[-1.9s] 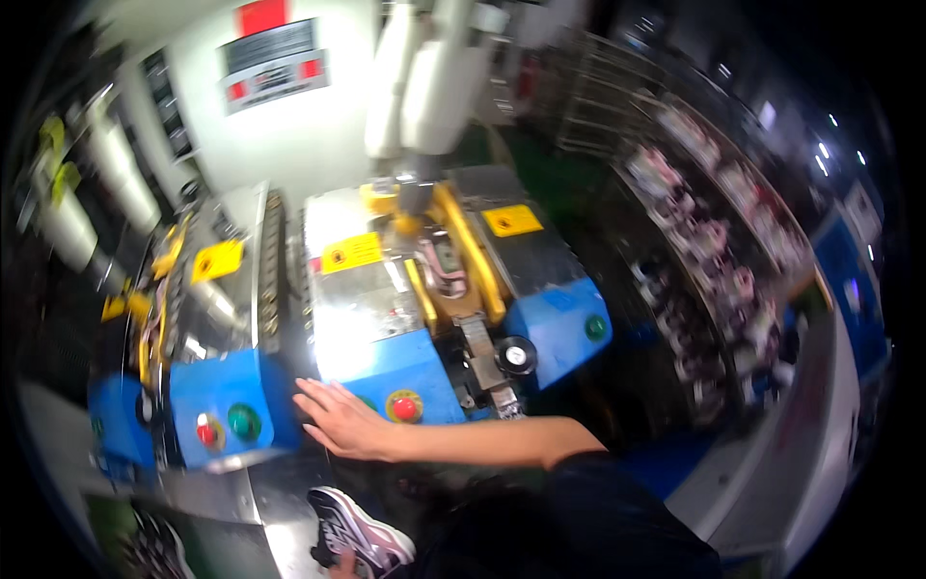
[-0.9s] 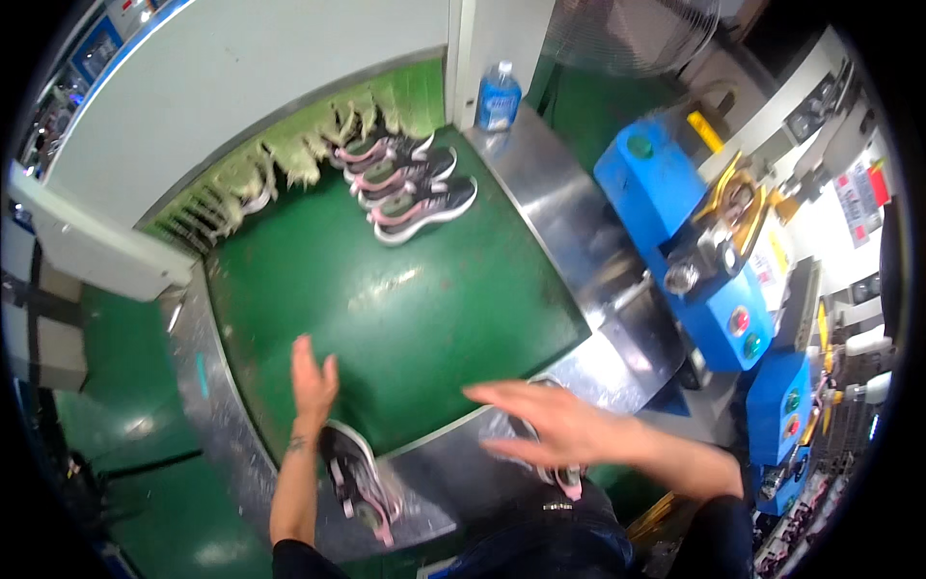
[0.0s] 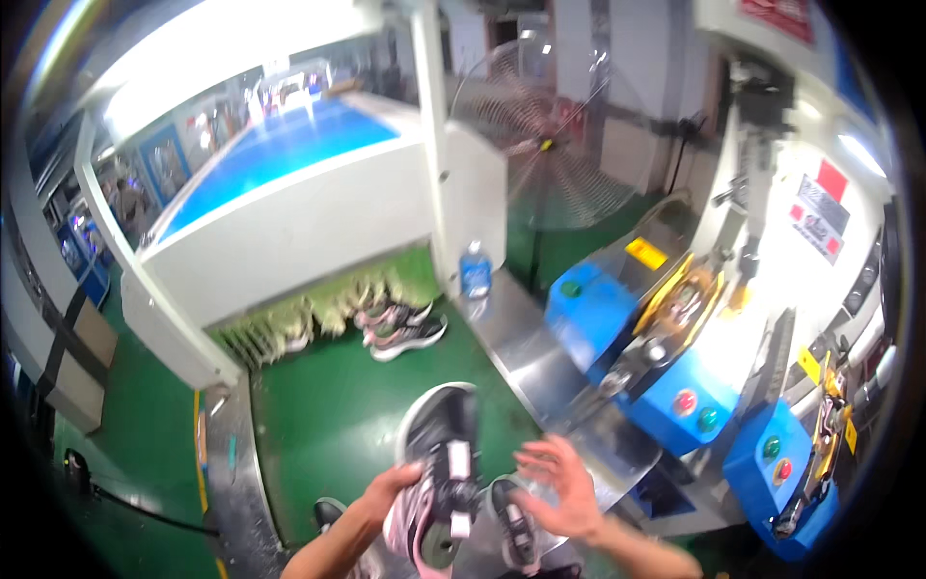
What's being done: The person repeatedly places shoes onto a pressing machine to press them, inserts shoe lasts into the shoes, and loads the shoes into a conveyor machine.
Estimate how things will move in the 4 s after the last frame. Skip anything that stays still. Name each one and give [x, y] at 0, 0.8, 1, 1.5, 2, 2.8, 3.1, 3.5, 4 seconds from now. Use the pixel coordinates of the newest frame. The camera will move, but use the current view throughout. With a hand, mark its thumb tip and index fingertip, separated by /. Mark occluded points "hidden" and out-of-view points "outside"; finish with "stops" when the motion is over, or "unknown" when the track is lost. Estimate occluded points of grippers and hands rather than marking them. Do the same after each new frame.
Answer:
black and pink sneaker: [515, 524] [515, 524] [515, 524] [515, 524] [515, 524] [515, 524] [515, 524] [450, 518] hidden
black and pink sneaker: [437, 475] [586, 392] [592, 406] [622, 326] [606, 308] [634, 297] stops
black and pink sneaker: [686, 301] [611, 296] [612, 290] [485, 298] [499, 347] [512, 552] [381, 527] [399, 518] hidden
left hand: [414, 469]/[442, 465] [597, 309]/[586, 293] [610, 297]/[601, 292] [439, 353]/[437, 347] [427, 383]/[431, 378] [516, 552]/[515, 517] [323, 508]/[341, 504] [336, 482]/[354, 481] unknown
right hand: [491, 518]/[496, 471] [569, 446]/[602, 418] [572, 436]/[589, 426] [622, 315]/[638, 313] [589, 323]/[607, 315] [523, 541]/[493, 546] [448, 536]/[486, 507] [443, 548]/[450, 543] unknown

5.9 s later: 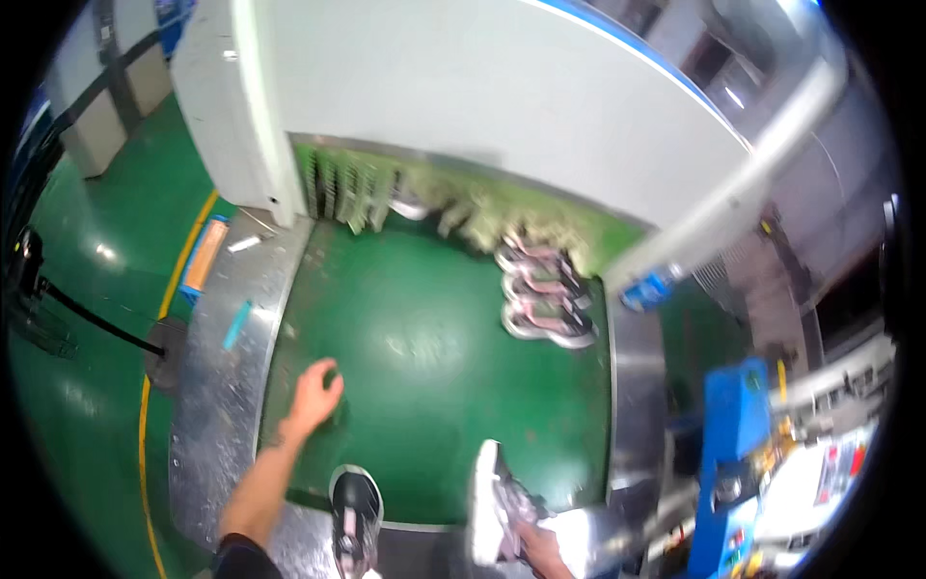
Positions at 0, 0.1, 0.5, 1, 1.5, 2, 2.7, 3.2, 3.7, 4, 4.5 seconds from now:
black and pink sneaker: hidden hidden outside outside outside outside outside outside [564, 551] outside outside
black and pink sneaker: [499, 507] [541, 542] hidden hidden hidden outside outside hidden hidden hidden hidden
black and pink sneaker: [548, 323] [548, 323] [548, 323] [548, 323] [548, 323] [548, 323] [548, 323] [548, 323] [548, 323] [548, 323] [581, 498]
left hand: [337, 385]/[329, 362] [372, 395]/[367, 362] outside/[627, 544] outside outside outside outside outside [557, 572]/[545, 544] [409, 570]/[371, 530] outside
right hand: [490, 477]/[501, 484] [535, 546]/[539, 550] outside unknown

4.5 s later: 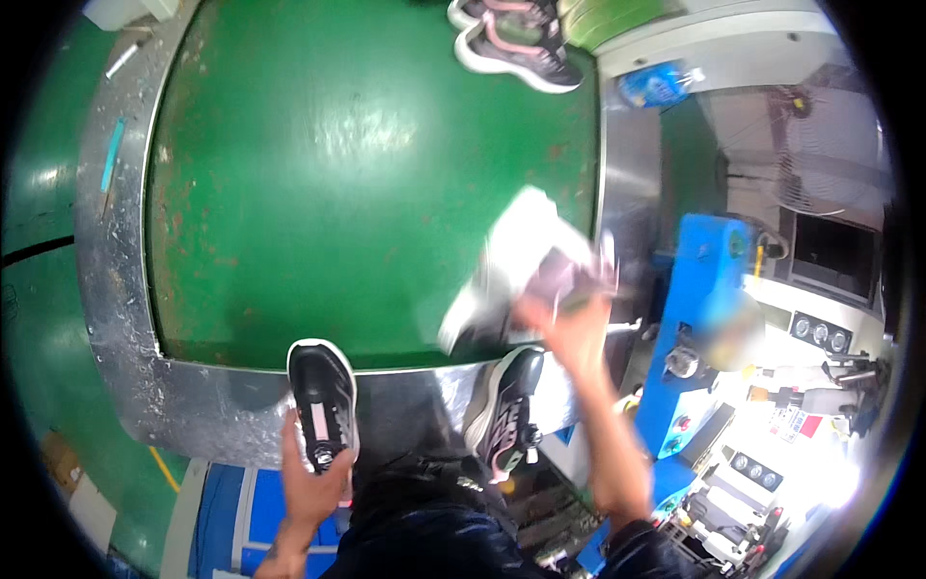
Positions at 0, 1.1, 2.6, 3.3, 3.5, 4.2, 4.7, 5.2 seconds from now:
black and pink sneaker: [505, 413] [505, 413] [505, 413] [505, 413] [505, 413] outside outside hidden
black and pink sneaker: hidden [740, 362] [652, 465] outside outside outside hidden hidden
black and pink sneaker: [514, 275] [677, 458] [723, 412] [723, 412] [723, 412] hidden hidden hidden
left hand: [327, 450]/[285, 405] [726, 354]/[733, 321] [620, 474]/[623, 432] outside/[576, 564] outside/[457, 563] outside outside outside
right hand: [510, 303]/[559, 247] [651, 502]/[659, 482] [620, 500]/[653, 498] [525, 538]/[515, 505] [474, 515]/[509, 491] outside outside outside

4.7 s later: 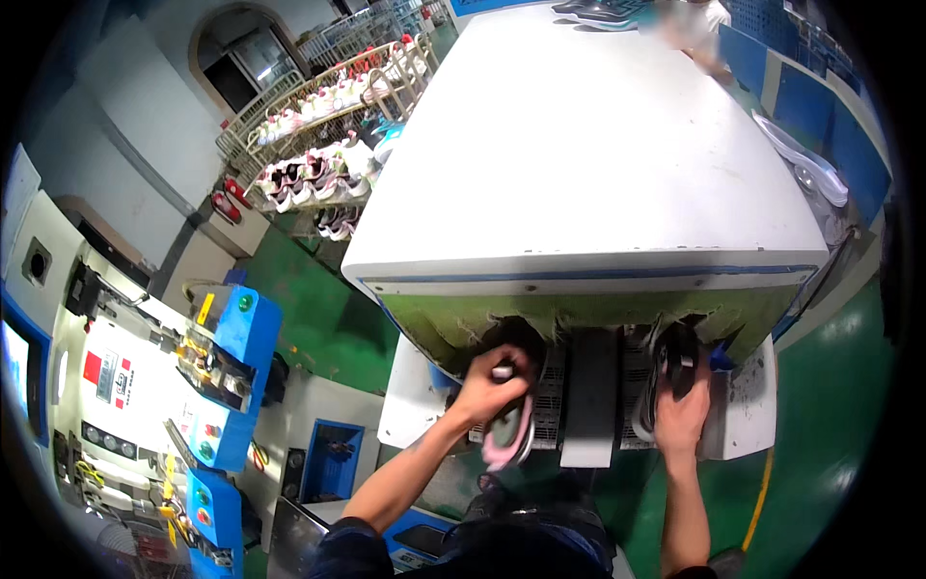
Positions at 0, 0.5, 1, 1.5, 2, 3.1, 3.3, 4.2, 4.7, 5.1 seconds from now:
black and pink sneaker: hidden hidden hidden hidden hidden [299, 295] [290, 293] [340, 406] [381, 473] [382, 543]
black and pink sneaker: outside outside outside outside outside [477, 300] [478, 301] [351, 334] [374, 305] [374, 305]
left hand: [520, 391]/[520, 380] [399, 569]/[382, 560] outside outside outside [318, 306]/[301, 317] [307, 305]/[299, 307] [398, 493]/[405, 498] [428, 520]/[433, 517] [454, 549]/[452, 564]
right hand: [677, 387]/[704, 356] [401, 553]/[393, 548] outside outside outside [472, 277]/[474, 275] [463, 271]/[459, 263] [303, 316]/[303, 297] [307, 425]/[287, 409] [316, 444]/[311, 464]

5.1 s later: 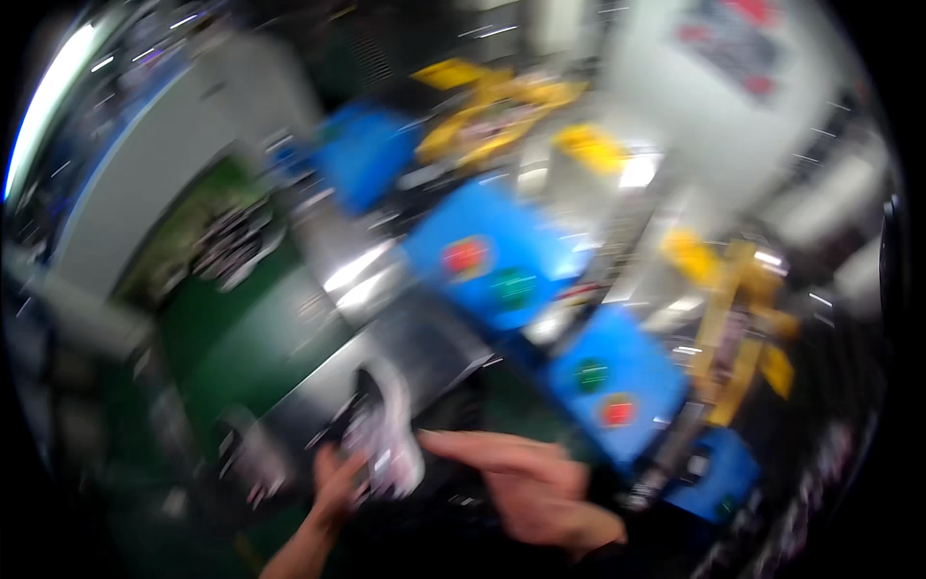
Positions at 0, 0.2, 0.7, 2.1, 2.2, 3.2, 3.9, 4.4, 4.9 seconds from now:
black and pink sneaker: [376, 434] [327, 380] [265, 339] [265, 339] [265, 339] [265, 339] [265, 339] [265, 339] [298, 371]
black and pink sneaker: hidden [392, 190] [392, 190] [392, 190] [392, 190] [290, 294] [314, 314] [366, 406] [297, 426]
black and pink sneaker: [268, 257] [268, 257] [268, 257] [365, 354] [368, 347] [426, 186] stops
left hand: [381, 447]/[366, 426] [380, 401]/[348, 380] [279, 361]/[264, 348] [334, 306]/[326, 291] [343, 285]/[335, 268] [298, 309]/[298, 311] [298, 337]/[309, 326] [353, 420]/[335, 381] [261, 415]/[272, 408]
right hand: [511, 453]/[477, 431] [473, 426]/[448, 410] [259, 288]/[269, 270] [373, 370]/[382, 362] [374, 363]/[384, 359] [421, 184]/[439, 174] [432, 325]/[437, 289] [399, 419]/[392, 420] [374, 390]/[390, 371]

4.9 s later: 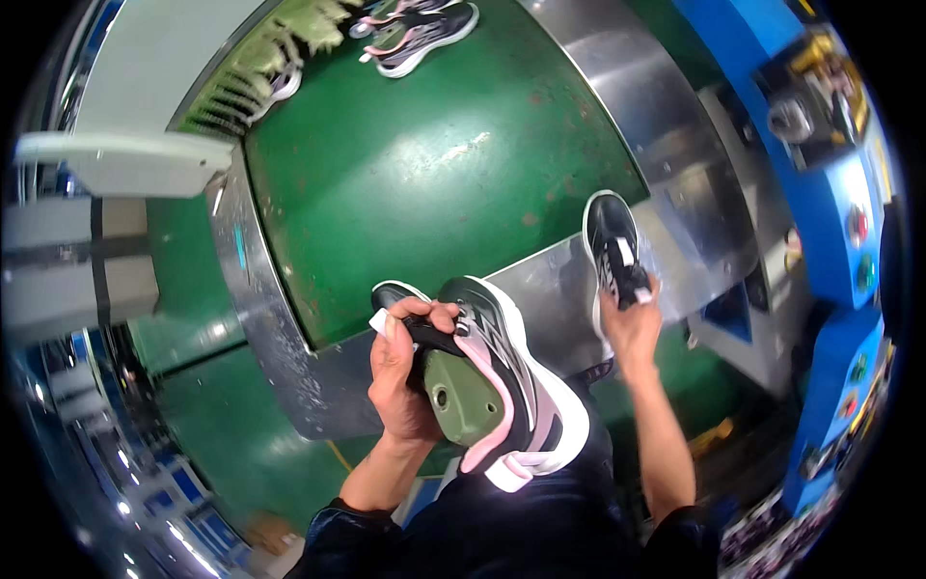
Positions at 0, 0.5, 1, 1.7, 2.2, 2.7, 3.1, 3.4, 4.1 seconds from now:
black and pink sneaker: [615, 263] outside outside hidden hidden hidden hidden hidden hidden
black and pink sneaker: [499, 384] [565, 533] outside hidden hidden hidden hidden hidden hidden
black and pink sneaker: [853, 367] [853, 367] [853, 367] [853, 367] [853, 367] [853, 367] [853, 367] [853, 367] [850, 333]
black and pink sneaker: [278, 87] [278, 87] [278, 87] [278, 87] [278, 87] [386, 190] [424, 187] [697, 362] [782, 495]
left hand: [388, 324]/[425, 304] [594, 348]/[617, 367] outside [458, 255]/[459, 238] [366, 242]/[348, 233] [359, 244]/[343, 235] [392, 250]/[373, 177] [599, 301]/[598, 254] [845, 339]/[858, 302]
right hand: [604, 294]/[642, 273] [589, 545]/[625, 526] outside [591, 431]/[601, 414] [317, 110]/[310, 95] [412, 180]/[421, 167] [496, 281]/[521, 243] [663, 424]/[679, 353] [759, 515]/[758, 504]

